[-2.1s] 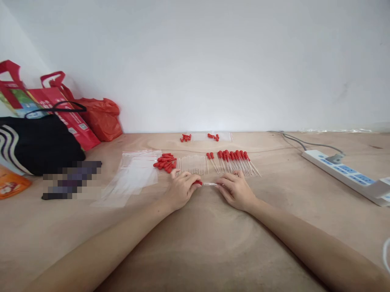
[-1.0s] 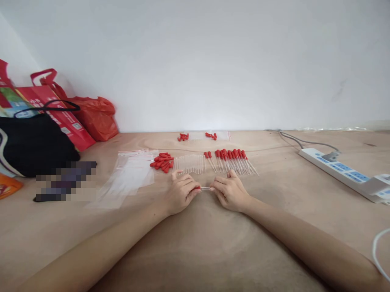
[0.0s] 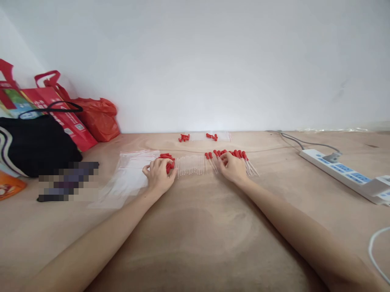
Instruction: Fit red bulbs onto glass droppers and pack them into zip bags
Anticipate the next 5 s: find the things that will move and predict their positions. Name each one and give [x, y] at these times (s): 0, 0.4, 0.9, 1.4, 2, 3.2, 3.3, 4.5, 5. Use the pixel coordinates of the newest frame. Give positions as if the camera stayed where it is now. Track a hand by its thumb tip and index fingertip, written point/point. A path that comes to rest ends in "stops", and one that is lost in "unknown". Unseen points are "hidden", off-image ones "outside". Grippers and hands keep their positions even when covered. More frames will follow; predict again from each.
red rubber bulb: hidden [172, 164] [184, 166] [197, 186] [198, 183] [198, 186] [198, 186] [219, 153] [215, 152]
glass dropper tube: hidden hidden hidden [208, 161] [211, 179] [208, 187] [208, 187] [222, 162] hidden
left hand: [175, 169]/[172, 164] [173, 166]/[170, 166] [181, 169]/[179, 169] [196, 191]/[197, 182] [197, 183]/[200, 184] [201, 187]/[200, 190] [201, 187]/[200, 190] [199, 190]/[202, 184] [198, 188]/[201, 184]
right hand: [219, 160]/[220, 160] [215, 159]/[216, 161] [207, 163]/[209, 166] [212, 166]/[213, 166] [219, 183]/[213, 182] [214, 188]/[211, 190] [214, 188]/[211, 190] [221, 162]/[221, 161] [213, 160]/[214, 162]

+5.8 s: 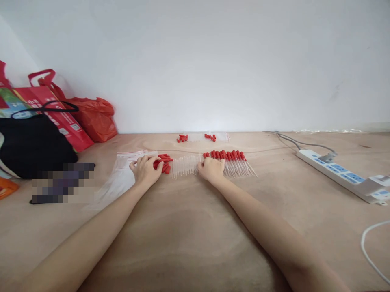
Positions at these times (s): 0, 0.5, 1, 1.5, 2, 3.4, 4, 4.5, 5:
red rubber bulb: [158, 161] [195, 185] [199, 189] [200, 187] [199, 190] [195, 196] [193, 184] [215, 153] hidden
glass dropper tube: hidden [222, 175] [214, 182] [209, 187] [208, 190] [206, 195] [204, 188] [219, 162] hidden
left hand: [161, 161]/[159, 160] [190, 186]/[191, 184] [199, 190]/[202, 189] [198, 187]/[202, 188] [199, 189]/[201, 192] [202, 196]/[200, 199] [195, 187]/[196, 178] [190, 186]/[190, 181] [172, 169]/[168, 167]
right hand: [202, 163]/[204, 166] [228, 181]/[221, 177] [220, 185]/[216, 186] [217, 188]/[213, 188] [216, 190]/[211, 191] [209, 193]/[210, 200] [213, 189]/[210, 189] [219, 162]/[220, 161] [203, 165]/[207, 167]

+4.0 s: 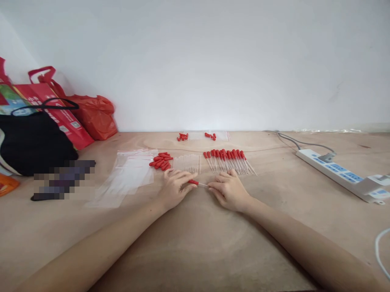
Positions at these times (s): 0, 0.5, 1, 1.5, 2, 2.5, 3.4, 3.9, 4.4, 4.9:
red rubber bulb: [193, 182] [215, 152] hidden hidden hidden hidden hidden hidden hidden hidden
glass dropper tube: [204, 186] [219, 161] hidden hidden hidden hidden hidden hidden hidden hidden
red rubber bulb: hidden hidden hidden [165, 164] [193, 188] [194, 183] [197, 190] [193, 193] [195, 183] [229, 154]
glass dropper tube: hidden hidden hidden hidden [216, 181] [208, 185] [206, 190] [205, 192] [206, 186] [234, 162]
left hand: [196, 185]/[196, 176] [190, 184]/[190, 179] [172, 167]/[169, 165] [168, 166]/[165, 166] [191, 188]/[194, 186] [194, 185]/[195, 186] [198, 190]/[199, 194] [199, 193]/[198, 196] [194, 185]/[196, 180] [192, 185]/[192, 185]
right hand: [213, 187]/[210, 187] [219, 161]/[220, 159] [204, 163]/[207, 166] [203, 162]/[204, 165] [225, 184]/[218, 181] [218, 187]/[213, 188] [214, 191]/[210, 193] [211, 192]/[210, 198] [214, 187]/[210, 187] [234, 161]/[233, 160]

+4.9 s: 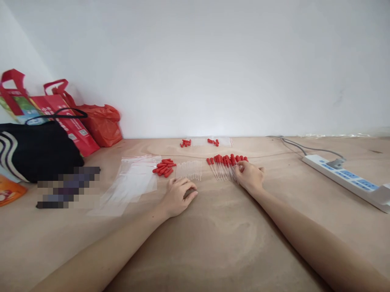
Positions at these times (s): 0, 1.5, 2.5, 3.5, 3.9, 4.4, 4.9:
red rubber bulb: hidden [187, 181] [199, 191] [196, 200] [196, 202] [196, 202] [211, 158]
glass dropper tube: hidden hidden [209, 192] [208, 199] [207, 202] [207, 202] [217, 166]
left hand: [196, 192]/[196, 192] [184, 181]/[182, 182] [198, 192]/[201, 193] [203, 200]/[201, 203] [203, 202]/[200, 206] [202, 201]/[201, 204] [175, 174]/[171, 169]
right hand: [238, 167]/[238, 166] [205, 168]/[206, 172] [218, 194]/[211, 194] [216, 199]/[211, 202] [213, 201]/[213, 207] [210, 200]/[211, 207] [217, 171]/[215, 169]

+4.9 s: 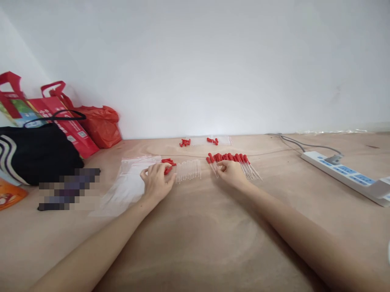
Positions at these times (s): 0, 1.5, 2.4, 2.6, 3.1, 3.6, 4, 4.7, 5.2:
red rubber bulb: [211, 157] [201, 162] stops
glass dropper tube: [217, 165] [208, 171] [208, 171] [208, 171] [208, 171] [208, 171] [208, 171] [208, 171] hidden
red rubber bulb: hidden [177, 170] [201, 188] [201, 189] [202, 193] [200, 196] [200, 199] [214, 155] hidden
glass dropper tube: hidden [209, 164] [212, 189] [212, 189] [211, 192] [210, 196] [210, 198] [217, 162] hidden
left hand: [175, 174]/[171, 168] [174, 171]/[175, 174] [201, 189]/[203, 190] [201, 190]/[203, 191] [203, 194]/[205, 197] [205, 197]/[204, 200] [204, 198]/[203, 202] [175, 174]/[170, 172] [173, 171]/[170, 173]
right hand: [217, 170]/[214, 167] [210, 169]/[212, 172] [222, 190]/[215, 189] [221, 191]/[214, 190] [220, 192]/[211, 190] [217, 196]/[215, 199] [212, 197]/[214, 204] [218, 163]/[218, 162] [205, 166]/[207, 166]

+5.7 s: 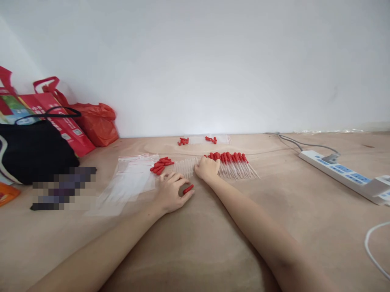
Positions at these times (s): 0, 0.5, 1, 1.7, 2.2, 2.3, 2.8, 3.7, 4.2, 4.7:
red rubber bulb: [188, 189] [186, 182] [199, 189] [201, 192] [199, 195] [199, 196] [200, 198] hidden hidden hidden
glass dropper tube: hidden [201, 166] [209, 188] [210, 192] [208, 194] [209, 195] [208, 198] hidden hidden hidden
pile of red rubber bulbs: [161, 165] [161, 165] [161, 165] [161, 165] [161, 165] [161, 165] [161, 165] [165, 162] [176, 166] [182, 169]
row of glass dropper tubes: [184, 167] [184, 167] [184, 167] [184, 167] [184, 167] [184, 167] [184, 167] [184, 167] [184, 167] [195, 169]
left hand: [191, 190]/[190, 186] [188, 183]/[187, 184] [198, 189]/[201, 191] [202, 194]/[203, 196] [203, 196]/[202, 198] [203, 196]/[202, 199] [204, 197]/[203, 201] [166, 162]/[166, 156] [178, 159]/[180, 160] [179, 159]/[181, 160]
right hand: [199, 164]/[202, 166] [207, 170]/[207, 171] [221, 191]/[211, 188] [218, 193]/[209, 191] [217, 194]/[211, 196] [216, 195]/[212, 198] [211, 196]/[212, 202] [211, 167]/[211, 164] [212, 170]/[212, 167] [202, 174]/[203, 175]

